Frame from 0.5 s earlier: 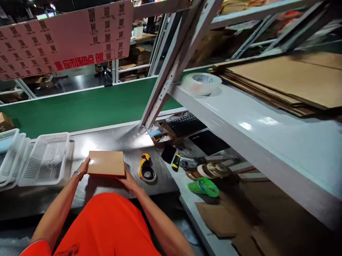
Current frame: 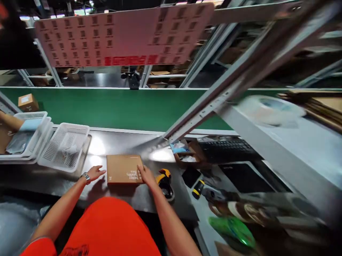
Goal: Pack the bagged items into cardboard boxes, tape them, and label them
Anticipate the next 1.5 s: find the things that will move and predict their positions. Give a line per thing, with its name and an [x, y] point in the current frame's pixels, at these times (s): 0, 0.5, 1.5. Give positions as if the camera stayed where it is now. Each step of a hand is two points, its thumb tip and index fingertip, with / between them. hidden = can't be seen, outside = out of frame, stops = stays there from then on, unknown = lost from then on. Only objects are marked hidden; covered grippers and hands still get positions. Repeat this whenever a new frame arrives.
right hand: [137, 162]/[138, 167] [133, 171]/[147, 167] [118, 159]/[124, 148]

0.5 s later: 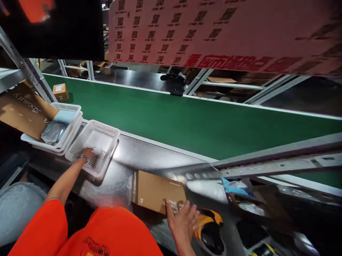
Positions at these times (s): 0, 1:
left hand: [93, 152]/[94, 151] [114, 163]/[115, 158]
right hand: [169, 201]/[186, 199] [154, 181]/[162, 169]

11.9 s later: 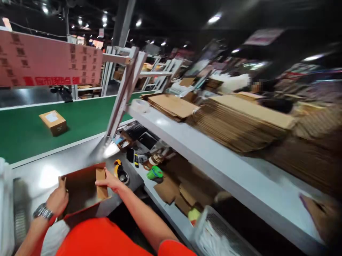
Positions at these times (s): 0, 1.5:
left hand: [65, 192]/[61, 178] [67, 190]/[64, 190]
right hand: [94, 183]/[97, 168] [94, 186]/[96, 180]

